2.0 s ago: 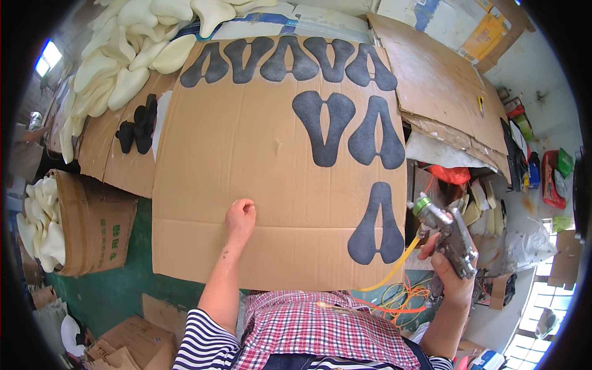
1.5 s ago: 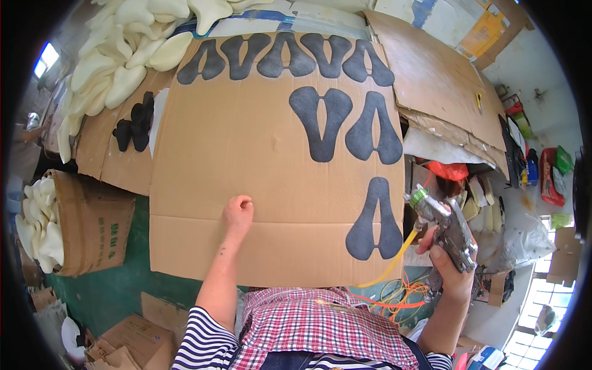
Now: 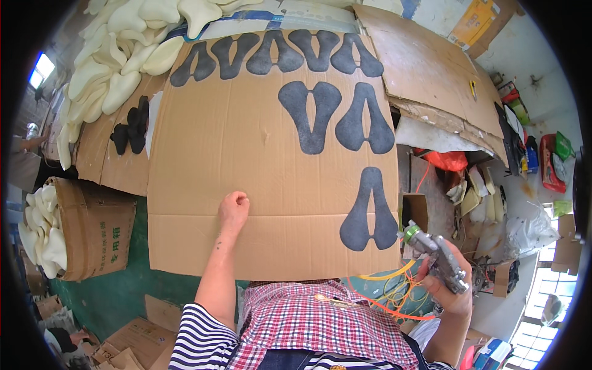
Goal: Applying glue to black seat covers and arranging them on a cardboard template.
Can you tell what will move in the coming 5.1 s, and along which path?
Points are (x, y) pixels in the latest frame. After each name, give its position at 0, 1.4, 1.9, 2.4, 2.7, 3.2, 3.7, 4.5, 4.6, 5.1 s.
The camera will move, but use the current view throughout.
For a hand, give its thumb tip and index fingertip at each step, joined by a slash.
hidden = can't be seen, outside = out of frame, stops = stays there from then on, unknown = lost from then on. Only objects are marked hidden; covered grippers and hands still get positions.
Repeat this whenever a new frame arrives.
metal glue spray gun: (438, 256) (438, 224) (456, 229) (442, 257) (441, 263) (390, 234) (240, 233) (301, 281) (322, 295) (363, 321)
black seat cover: hidden hidden hidden hidden hidden (136, 132) (136, 132) (168, 193) (202, 202) (292, 194)
left hand: (244, 200)/(244, 198) (243, 200)/(243, 199) (245, 200)/(245, 199) (243, 211)/(242, 209) (240, 213)/(240, 211) (169, 185)/(170, 182) (144, 140)/(142, 140) (131, 150)/(136, 145) (166, 165)/(170, 160) (283, 224)/(290, 224)
right hand: (425, 280)/(433, 238) (423, 251)/(432, 204) (441, 253)/(451, 217) (430, 283)/(439, 238) (428, 286)/(437, 246) (392, 257)/(380, 244) (230, 247)/(240, 231) (291, 301)/(294, 270) (309, 313)/(313, 281) (352, 335)/(360, 308)

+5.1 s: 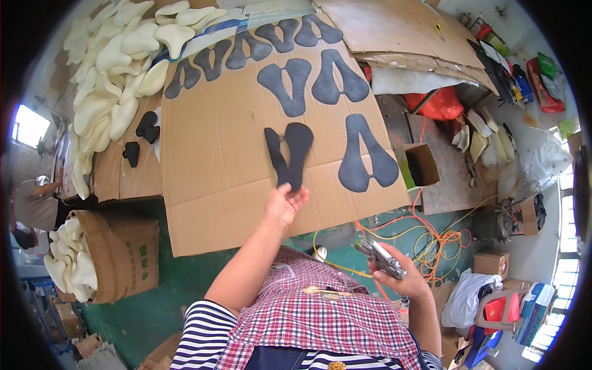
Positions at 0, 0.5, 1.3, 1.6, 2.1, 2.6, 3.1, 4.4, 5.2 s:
metal glue spray gun: (382, 258) (382, 258) (382, 262) (383, 261) (389, 266) (402, 262) (403, 269) (423, 264) (434, 263)
black seat cover: (290, 157) (292, 176) (292, 179) (296, 180) (311, 169) (311, 158) stops
left hand: (287, 183)/(294, 183) (257, 163)/(253, 153) (265, 155)/(268, 152) (295, 146)/(297, 142) (319, 134)/(319, 131) (316, 197)/(315, 188) (321, 202)/(320, 199) (323, 200)/(324, 182) (327, 194)/(327, 172)
right hand: (374, 276)/(376, 245) (372, 277)/(375, 245) (373, 280)/(377, 248) (374, 279)/(377, 247) (380, 284)/(385, 252) (391, 281)/(398, 248) (392, 288)/(398, 253) (408, 285)/(419, 249) (419, 284)/(430, 248)

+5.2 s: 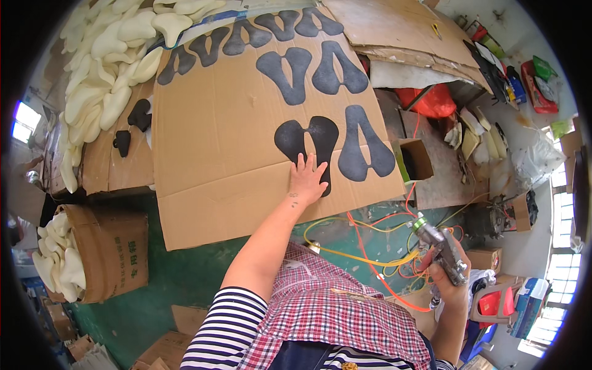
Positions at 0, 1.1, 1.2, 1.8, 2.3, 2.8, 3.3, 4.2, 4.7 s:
metal glue spray gun: (442, 248) (455, 251) (457, 253) (452, 250) (468, 247) (456, 248) (445, 259) (454, 261) (453, 257)
left hand: (324, 185)/(323, 163) (324, 185)/(324, 163) (324, 185)/(324, 163) (331, 204)/(329, 181) (330, 207)/(329, 183) (335, 222)/(333, 198) (334, 231)/(334, 208) (334, 231)/(334, 208) (298, 236)/(294, 234)
right hand: (429, 269)/(438, 234) (441, 275)/(447, 240) (445, 274)/(450, 240) (438, 278)/(442, 240) (455, 270)/(462, 234) (441, 274)/(446, 235) (436, 280)/(440, 242) (447, 282)/(453, 240) (441, 286)/(448, 244)

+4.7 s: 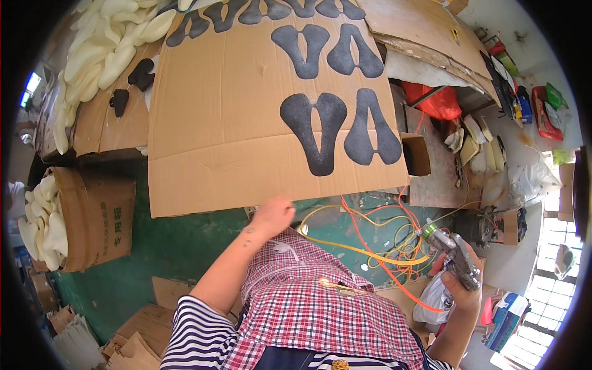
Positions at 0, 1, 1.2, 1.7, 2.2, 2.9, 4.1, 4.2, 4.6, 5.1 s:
metal glue spray gun: (453, 253) (450, 253) (449, 256) (460, 243) (463, 237) (442, 235) (446, 227) (451, 221) (444, 228) (448, 246)
left hand: (293, 214)/(287, 211) (220, 242)/(221, 241) (221, 243)/(221, 242) (222, 238)/(221, 237) (224, 237)/(224, 235) (225, 241)/(224, 240) stops
right hand: (439, 280)/(449, 239) (436, 278)/(441, 240) (441, 278)/(446, 242) (448, 264)/(453, 229) (450, 260)/(456, 224) (432, 259)/(435, 217) (433, 252)/(436, 209) (436, 248)/(440, 205) (433, 252)/(437, 208) (437, 269)/(442, 228)

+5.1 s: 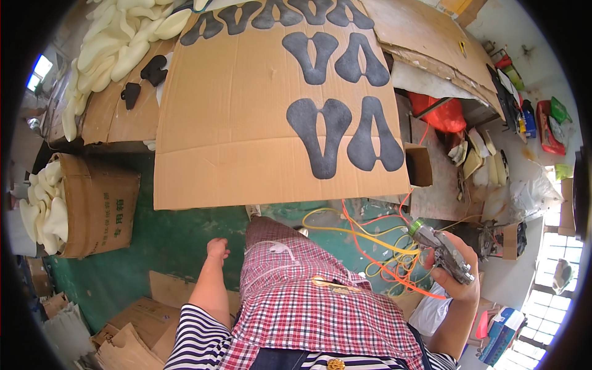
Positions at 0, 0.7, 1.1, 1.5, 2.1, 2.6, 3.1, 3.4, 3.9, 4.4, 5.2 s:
metal glue spray gun: (443, 251) (447, 278) (442, 278) (457, 261) (462, 243) (444, 200) (296, 145) (273, 149) (259, 163) (273, 181) (327, 216)
black seat cover: (154, 69) (154, 69) (154, 69) (154, 69) (154, 69) (154, 69) (154, 69) (148, 67) (123, 91) (150, 77) (229, 122)
left hand: (225, 240)/(225, 239) (221, 235)/(221, 234) (210, 223)/(210, 221) (206, 221)/(206, 218) (194, 219)/(193, 218) (154, 206)/(151, 207) (164, 102)/(160, 97) (147, 77)/(148, 82) (119, 73)/(118, 78) (145, 53)/(149, 56) (237, 154)/(228, 154)
right hand: (432, 273)/(438, 232) (435, 302)/(444, 264) (433, 300)/(439, 264) (442, 285)/(452, 249) (450, 261)/(458, 228) (433, 213)/(439, 190) (285, 164)/(291, 139) (262, 167)/(269, 145) (252, 187)/(254, 158) (267, 205)/(266, 172) (320, 236)/(322, 204)

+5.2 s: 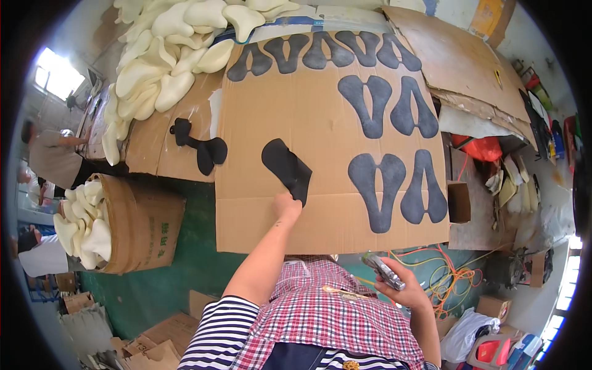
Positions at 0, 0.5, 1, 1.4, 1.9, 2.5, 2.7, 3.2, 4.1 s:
metal glue spray gun: (383, 271) (363, 257) (353, 245) (350, 240) (360, 241) (409, 195) (412, 183) (403, 167) (416, 181)
black seat cover: (288, 169) (292, 138) (317, 126) (323, 112) stops
left hand: (295, 199)/(286, 198) (279, 127)/(285, 118) (312, 95)/(311, 92) (318, 117)/(314, 103) (344, 135)/(337, 115) unknown
right hand: (376, 287)/(380, 261) (356, 273)/(358, 246) (343, 259)/(348, 235) (340, 253)/(344, 231) (351, 256)/(355, 232) (400, 215)/(406, 184) (405, 207)/(410, 176) (388, 187)/(398, 155) (404, 197)/(413, 166)

